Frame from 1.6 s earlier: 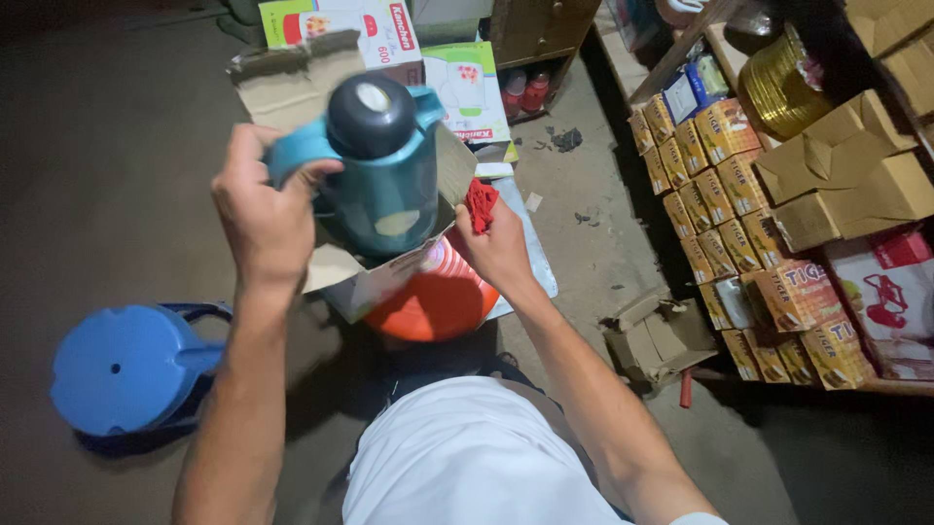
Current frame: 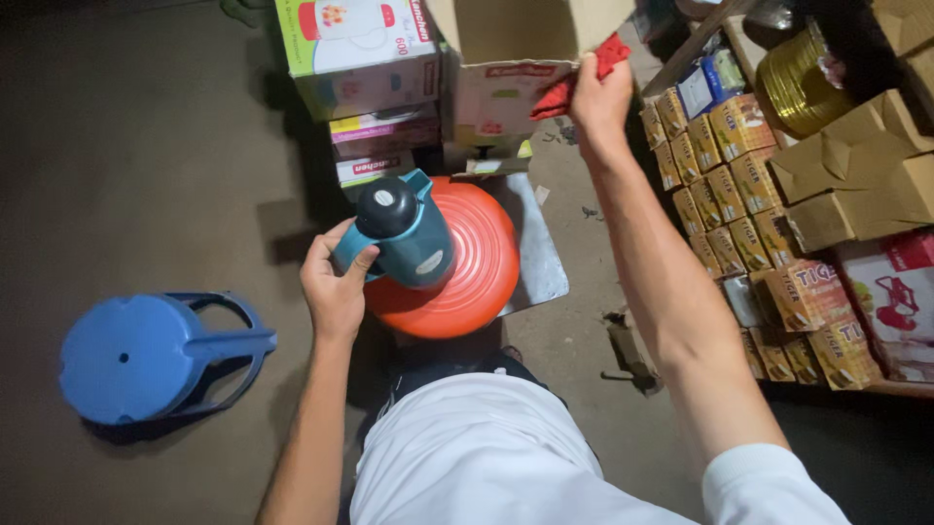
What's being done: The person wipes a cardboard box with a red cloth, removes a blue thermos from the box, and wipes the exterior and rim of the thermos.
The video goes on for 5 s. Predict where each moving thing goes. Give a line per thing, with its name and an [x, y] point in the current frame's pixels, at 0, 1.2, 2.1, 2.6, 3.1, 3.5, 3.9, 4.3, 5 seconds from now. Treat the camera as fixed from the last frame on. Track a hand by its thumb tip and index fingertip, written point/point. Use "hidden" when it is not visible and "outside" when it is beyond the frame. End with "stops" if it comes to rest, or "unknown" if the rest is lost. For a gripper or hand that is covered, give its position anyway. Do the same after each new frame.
blue thermos: [412, 245] [415, 262] [387, 273] [389, 273] [417, 264] [399, 272] [395, 228] [411, 223] [397, 229]
black thermos lid: [385, 206] [413, 226] hidden hidden [420, 230] [403, 237] [356, 194] [348, 185] [341, 165]
red cloth: [576, 82] outside [412, 208] [391, 234] [449, 182] [407, 208] [434, 219] [469, 196] [464, 241]
open cardboard thermos box: [514, 76] outside [377, 11] stops
left hand: [374, 247]/[359, 234] [399, 263]/[382, 260] [400, 276]/[395, 268] [409, 270]/[400, 271] [419, 272]/[407, 270] [420, 276]/[406, 282] [346, 237]/[365, 247] [335, 239]/[352, 261] [323, 207]/[330, 202]
right hand: [591, 53]/[590, 53] outside [409, 283]/[384, 247] [391, 246]/[385, 221] [469, 180]/[438, 160] [401, 232]/[401, 203] [431, 244]/[437, 191] [470, 183]/[456, 174] [459, 233]/[447, 206]

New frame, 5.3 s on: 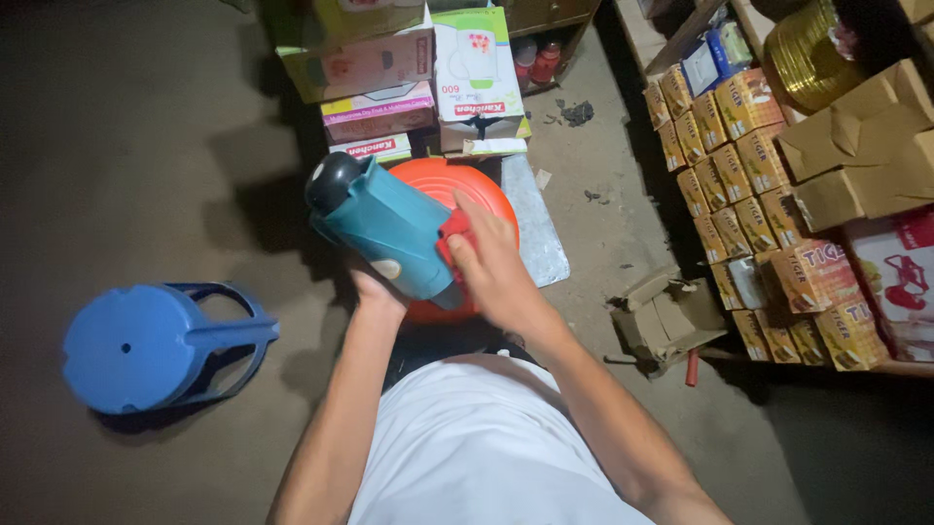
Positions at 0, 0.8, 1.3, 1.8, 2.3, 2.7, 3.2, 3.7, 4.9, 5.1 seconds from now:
blue thermos: [388, 227] [430, 239] [448, 247] [384, 196] [414, 209] [381, 196] [384, 195] [397, 223] [397, 219] [408, 223]
black thermos lid: [331, 179] [415, 158] [418, 161] [343, 122] [382, 136] [319, 123] [349, 145] [359, 146] [341, 139] [363, 150]
red cloth: [454, 238] [457, 200] [477, 181] [457, 229] [467, 209] [478, 221] [445, 226] [462, 224] [501, 221] [480, 211]
left hand: [348, 222]/[378, 204] [389, 226]/[414, 213] [377, 213]/[437, 207] [329, 172]/[384, 153] [387, 190]/[408, 176] [323, 175]/[363, 151] [354, 191]/[392, 181] [352, 205]/[395, 190] [346, 189]/[386, 182] [384, 198]/[389, 195]
right hand: [452, 242]/[459, 194] [440, 213]/[484, 149] [463, 175]/[450, 180] [451, 241]/[457, 179] [459, 202]/[483, 154] [445, 268]/[474, 183] [446, 225]/[471, 164] [430, 247]/[478, 174] [469, 213]/[461, 184] [483, 195]/[470, 162]

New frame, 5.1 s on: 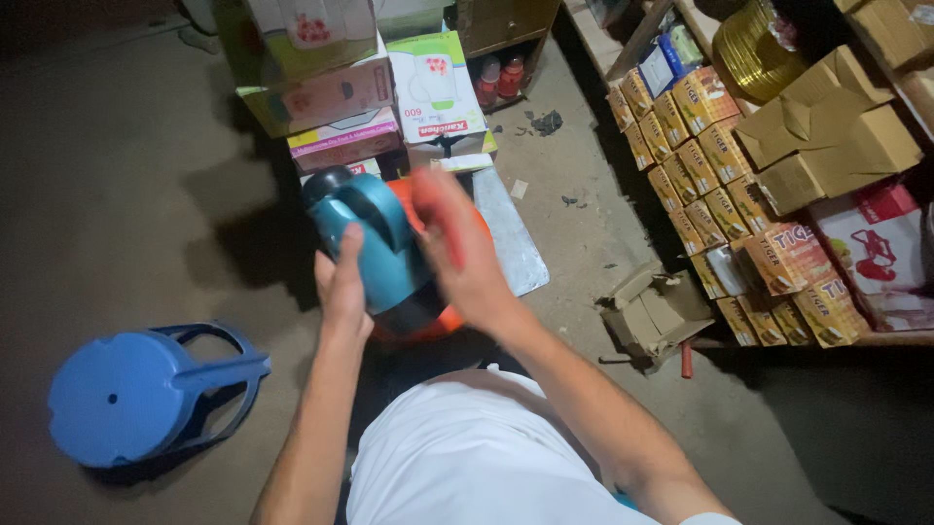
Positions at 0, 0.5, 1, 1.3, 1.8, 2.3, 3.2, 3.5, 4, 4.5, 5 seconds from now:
blue thermos: [379, 251] [378, 240] [407, 260] [404, 271] [387, 266] [364, 254] [409, 255] [420, 260] [423, 271] stops
black thermos lid: [327, 185] [347, 182] [369, 190] [395, 198] [374, 194] [317, 177] [407, 204] [401, 215] [412, 230] stops
red cloth: [442, 233] [426, 221] [451, 208] [444, 214] [442, 216] [474, 207] [455, 201] [447, 213] [449, 227] stops
left hand: [352, 229]/[358, 225] [399, 249]/[353, 230] [422, 260]/[364, 216] [433, 276]/[353, 221] [416, 263]/[334, 210] [376, 239]/[296, 204] [438, 270]/[345, 188] [415, 238]/[397, 176] [436, 248]/[409, 212] [430, 254]/[409, 210] [427, 248]/[407, 204]
right hand: [442, 219]/[428, 187] [415, 236]/[454, 164] [440, 213]/[456, 193] [447, 225]/[454, 205] [430, 234]/[436, 199] [522, 188]/[468, 178] [459, 176]/[443, 196] [450, 187]/[445, 214] [450, 204]/[438, 215] stops

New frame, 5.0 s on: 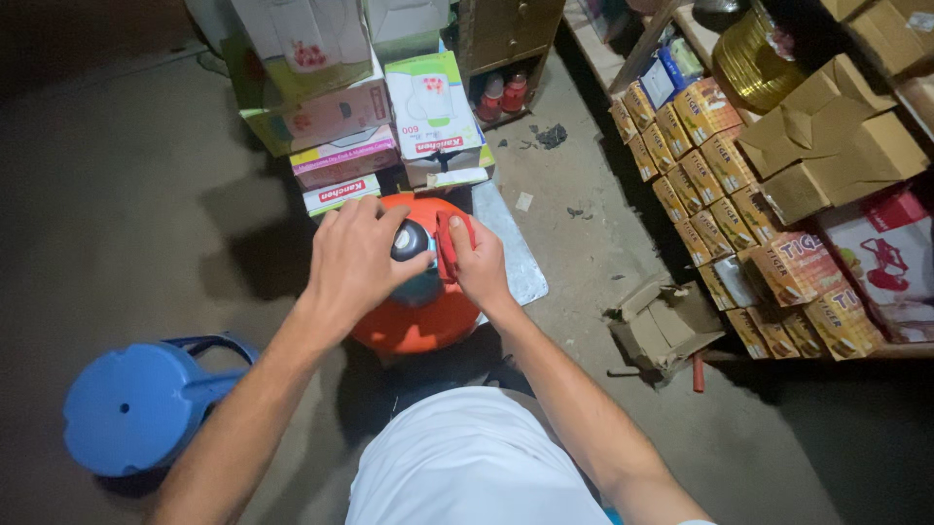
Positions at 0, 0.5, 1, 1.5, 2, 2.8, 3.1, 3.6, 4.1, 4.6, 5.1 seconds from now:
blue thermos: [419, 283] [424, 280] [419, 284] [405, 266] [413, 288] [411, 279] [423, 288] stops
black thermos lid: [406, 241] [410, 247] [402, 239] [362, 211] [309, 266] [336, 261] [396, 262] [411, 255] [412, 256] [409, 246] [410, 249]
red cloth: [450, 242] [451, 240] [444, 238] [446, 245] [462, 292] [457, 282] [451, 271] [451, 259] stops
left hand: [424, 262]/[404, 219] [411, 274]/[424, 223] [430, 244]/[389, 225] [387, 223]/[355, 192] [258, 243]/[338, 259] [300, 254]/[347, 247] [414, 290]/[389, 228] [402, 285]/[420, 229] [391, 280]/[429, 233] [424, 280]/[415, 210] [394, 281]/[420, 221]
right hand: [453, 219]/[443, 233] [457, 218]/[445, 232] [453, 216]/[433, 223] [451, 226]/[438, 236] [462, 275]/[454, 287] [460, 265]/[450, 278] [454, 252]/[444, 266] [451, 241]/[444, 257] [450, 239]/[444, 252] [459, 236]/[446, 253] [463, 234]/[448, 252]

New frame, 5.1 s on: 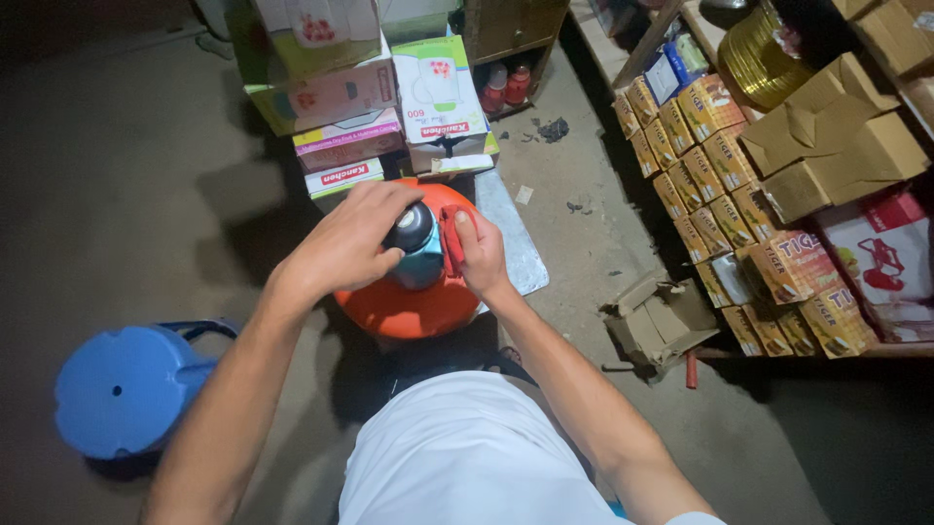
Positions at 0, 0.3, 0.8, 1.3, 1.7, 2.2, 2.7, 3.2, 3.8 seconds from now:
blue thermos: [419, 262] [426, 265] [415, 258] [431, 268] [427, 269] [434, 259] [415, 248] [437, 259] [424, 278]
left hand: [392, 257]/[420, 196] [407, 262]/[431, 224] [411, 245]/[395, 188] [453, 208]/[439, 206] [444, 220]/[401, 197] [429, 238]/[434, 228] [445, 213]/[429, 210] [447, 210]/[435, 224] [452, 218]/[433, 235]

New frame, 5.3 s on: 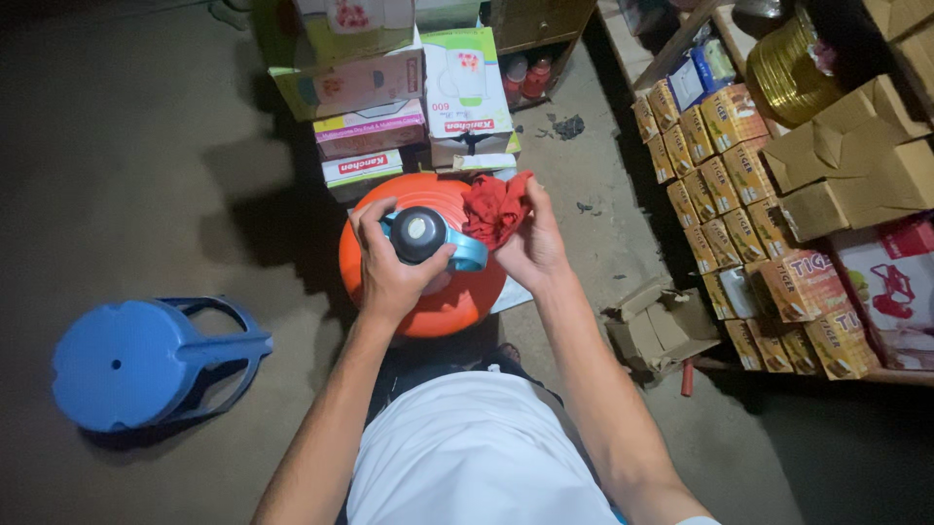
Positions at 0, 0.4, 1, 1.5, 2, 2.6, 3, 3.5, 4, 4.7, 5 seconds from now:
blue thermos: [435, 257] [435, 262] [405, 262] [440, 259] [431, 267] [436, 273] [428, 270] [428, 259] [458, 268] stops
red cloth: [496, 209] [474, 183] [397, 230] [377, 227] [393, 205] [403, 207] [412, 189] [456, 196] [493, 182] [462, 213] [481, 226]
left hand: [449, 249]/[389, 203] [448, 250]/[387, 202] [441, 264]/[368, 205] [437, 261]/[391, 210] [449, 275]/[375, 197] [444, 287]/[379, 225] [421, 285]/[423, 284] [424, 268]/[429, 286] [431, 246]/[389, 198] [382, 174]/[409, 155] [424, 200]/[430, 203]
right hand: [542, 178]/[495, 176] [480, 193]/[465, 191] [403, 278]/[384, 219] [374, 240]/[392, 219] [391, 210]/[386, 207] [399, 213]/[396, 214] [408, 188]/[404, 198] [471, 169]/[452, 170] [573, 146]/[482, 142] [528, 193]/[494, 181] [533, 185]/[505, 193]

